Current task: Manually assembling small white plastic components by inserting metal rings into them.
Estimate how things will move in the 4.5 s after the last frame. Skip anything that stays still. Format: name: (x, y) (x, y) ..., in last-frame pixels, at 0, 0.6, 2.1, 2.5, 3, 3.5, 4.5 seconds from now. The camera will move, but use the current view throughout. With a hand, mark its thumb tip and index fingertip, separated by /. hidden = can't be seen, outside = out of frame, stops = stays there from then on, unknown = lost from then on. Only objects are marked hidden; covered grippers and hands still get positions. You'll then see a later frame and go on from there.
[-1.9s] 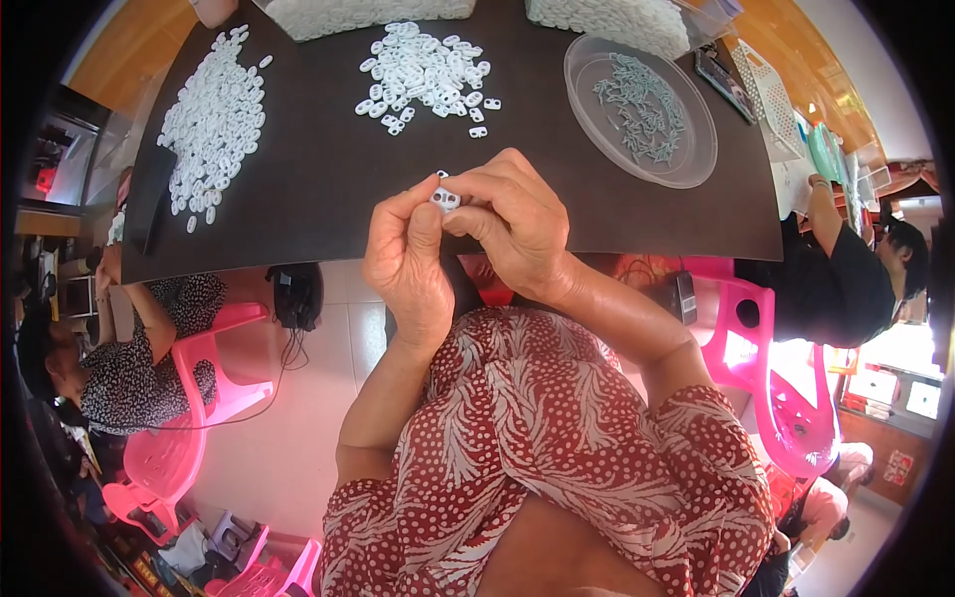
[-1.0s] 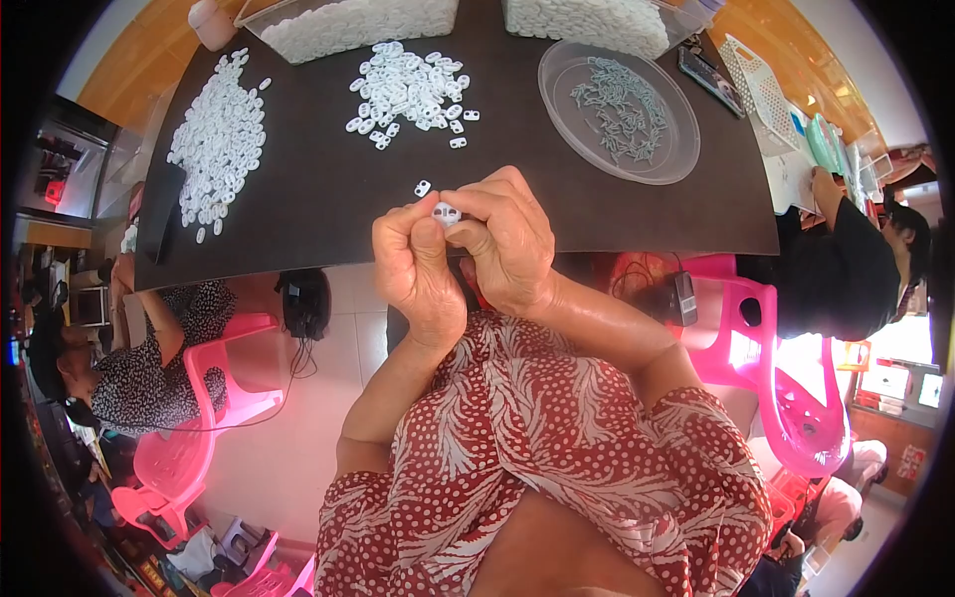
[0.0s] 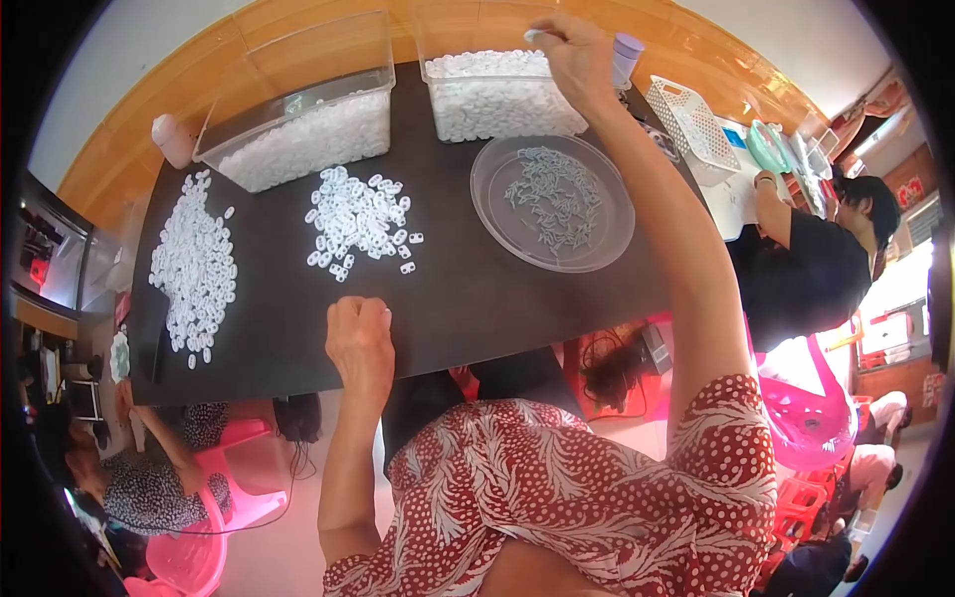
white two-hole plastic insert: (389, 307) (396, 304) (419, 307) (416, 317) (415, 322) (408, 322) (399, 323)
small metal spring: hidden hidden (491, 246) (427, 318) (424, 323) (416, 321) (405, 319)
left hand: (381, 312)/(382, 310) (403, 305)/(401, 296) (422, 311)/(421, 300) (418, 319)/(418, 309) (418, 325)/(418, 317) (411, 323)/(410, 319) (397, 324)/(401, 317)
right hand: (531, 37)/(535, 25) (532, 181)/(530, 178) (500, 247)/(501, 239) (438, 315)/(437, 300) (434, 322)/(433, 307) (424, 322)/(422, 308) (416, 319)/(412, 309)

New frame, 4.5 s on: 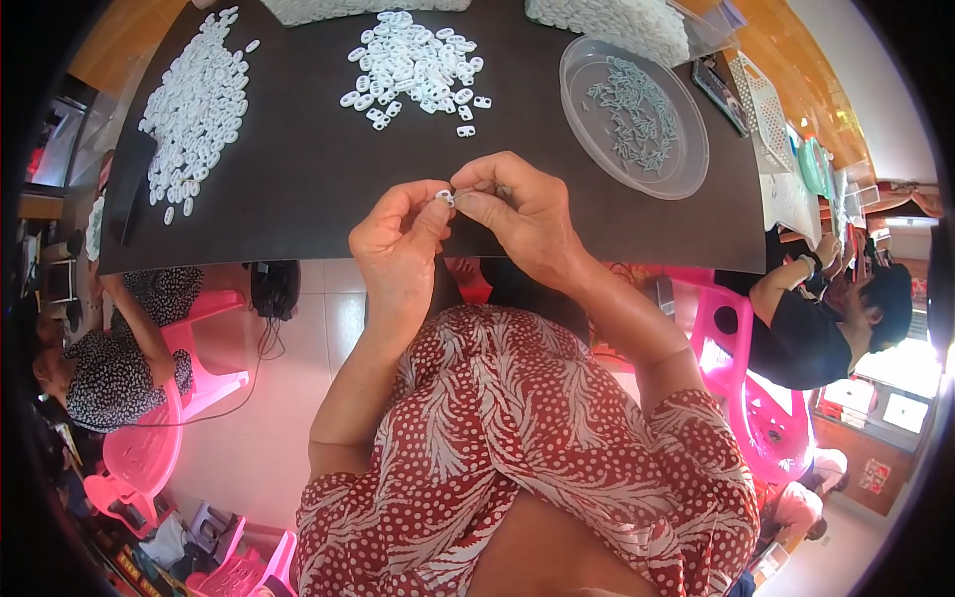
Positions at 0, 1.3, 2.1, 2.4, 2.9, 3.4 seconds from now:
white two-hole plastic insert: (445, 197) (429, 185) (425, 185) (428, 191) stops
small metal spring: (452, 194) (440, 180) (436, 175) (437, 183) (439, 188) hidden
white oval plastic shell: hidden (457, 95) (450, 164) (448, 173) (446, 179) (444, 181)
left hand: (443, 198)/(449, 191) (427, 185)/(428, 174) (428, 188)/(426, 167) (432, 196)/(429, 176) stops
right hand: (465, 197)/(462, 185) (471, 96)/(468, 90) (464, 161)/(457, 171) (461, 168)/(457, 179) (458, 170)/(455, 183) (453, 178)/(453, 185)

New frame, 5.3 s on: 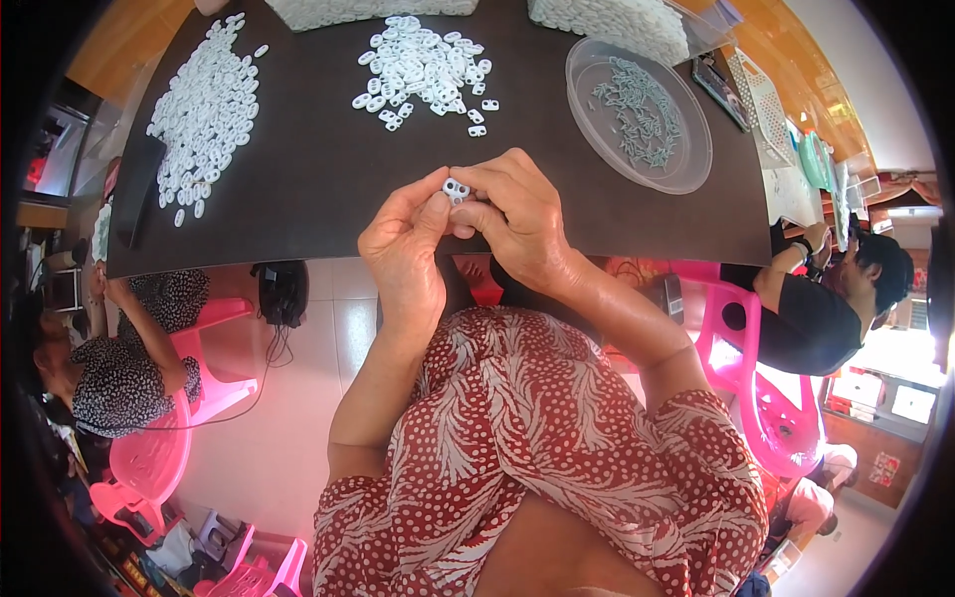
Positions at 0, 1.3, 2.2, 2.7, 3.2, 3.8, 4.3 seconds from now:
white two-hole plastic insert: (454, 200) (442, 204) (442, 216) (431, 212) (437, 214) stops
white oval plastic shell: (455, 188) (441, 196) (442, 209) (431, 204) (437, 209) stops
left hand: (441, 193)/(444, 173) (424, 205)/(428, 192) (423, 223)/(430, 205) (406, 217)/(411, 194) (417, 226)/(420, 196) (428, 230)/(428, 207) (433, 226)/(432, 207)
right hand: (469, 203)/(459, 169) (452, 210)/(447, 176) (443, 215)/(451, 193) (438, 214)/(438, 190) (436, 222)/(444, 195) (442, 223)/(448, 200) (437, 217)/(449, 202)

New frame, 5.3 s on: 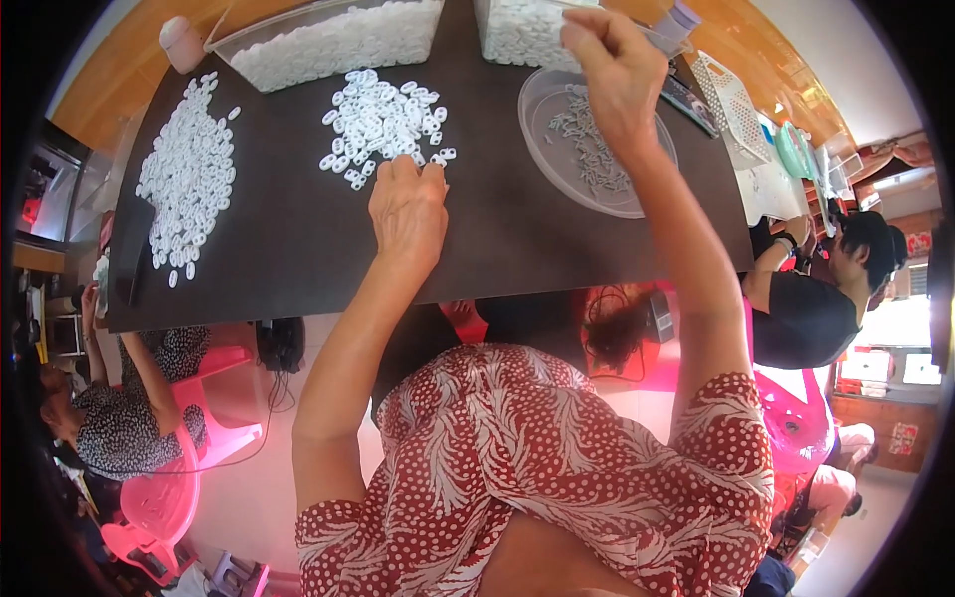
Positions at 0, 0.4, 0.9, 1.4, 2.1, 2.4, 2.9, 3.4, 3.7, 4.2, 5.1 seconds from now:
white two-hole plastic insert: (432, 197) (434, 200) (446, 224) (452, 224) (451, 233) (450, 234) (448, 235) (436, 238) (424, 236) (419, 239) (410, 244)
left hand: (436, 188)/(435, 177) (426, 202)/(428, 206) (434, 220)/(423, 205) (439, 223)/(439, 219) (444, 233)/(445, 228) unknown
right hand: (570, 32)/(570, 20) outside (447, 217)/(448, 221) (548, 140)/(551, 133) (558, 135)/(561, 140) (562, 132)/(563, 137) (493, 145)/(495, 146) (415, 162)/(416, 149) (415, 166)/(412, 152) (417, 159)/(416, 150) (401, 174)/(404, 172)

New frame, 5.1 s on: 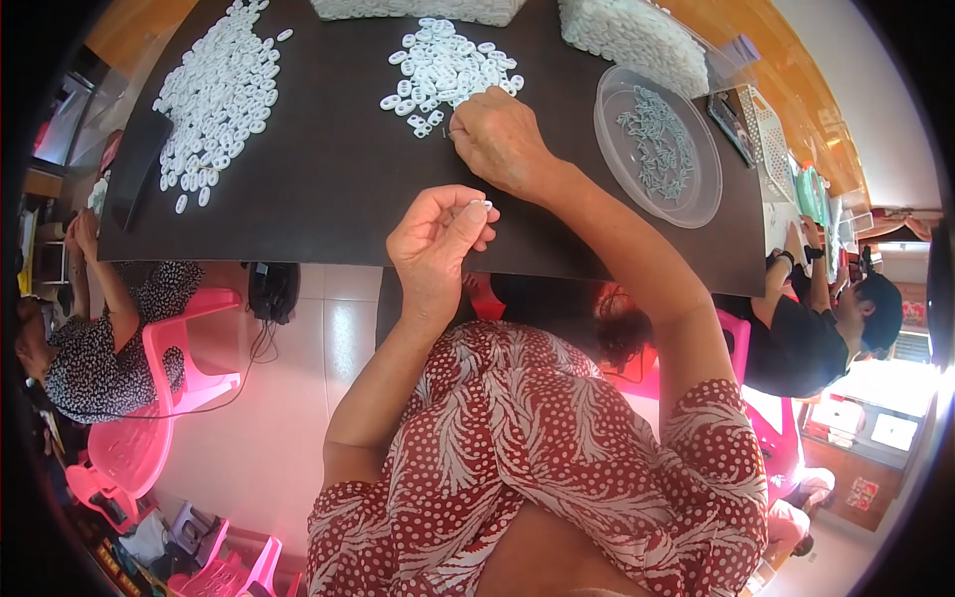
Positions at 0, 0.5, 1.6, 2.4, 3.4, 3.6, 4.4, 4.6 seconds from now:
white two-hole plastic insert: (482, 204) (465, 190) (467, 204) (457, 199) (422, 195) (425, 194) (439, 187) (454, 189)
small metal spring: hidden (483, 175) (475, 197) (465, 195) (433, 189) (435, 188) (449, 181) (463, 183)
left hand: (479, 204)/(479, 196) (465, 190)/(467, 178) (467, 209)/(469, 191) (456, 205)/(457, 188) (421, 199)/(419, 178) (421, 198)/(419, 177) (437, 191)/(435, 171) (452, 193)/(455, 173)
right hand: (462, 133)/(466, 131) (497, 174)/(498, 164) (488, 200)/(486, 185) (478, 196)/(474, 181) (425, 102)/(417, 99) (420, 100)/(410, 99) (469, 147)/(463, 163) (471, 161)/(456, 167)

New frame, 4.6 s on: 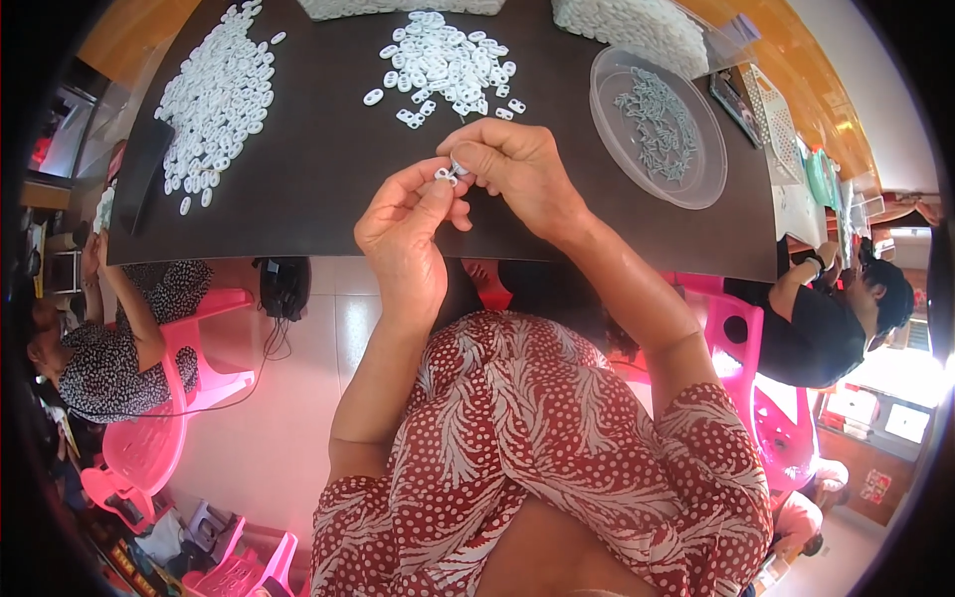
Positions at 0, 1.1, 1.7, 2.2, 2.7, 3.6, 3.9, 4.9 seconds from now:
white two-hole plastic insert: (445, 176) (450, 188) (445, 189) (445, 190) (448, 191) (455, 199) (456, 200) (444, 211)
white oval plastic shell: (460, 166) (463, 171) (455, 175) (450, 181) (449, 179) (453, 186) (453, 187) (441, 200)
left hand: (443, 180)/(446, 160) (452, 193)/(448, 175) (451, 194)/(444, 176) (450, 192)/(433, 162) (444, 188)/(441, 163) (442, 193)/(442, 171) (439, 196)/(439, 173) (426, 210)/(428, 193)
right hand: (461, 148)/(447, 154) (474, 167)/(464, 159) (469, 176)/(462, 164) (464, 180)/(461, 176) (463, 201)/(455, 178) (461, 211)/(458, 171) (465, 210)/(460, 173) (445, 221)/(450, 186)

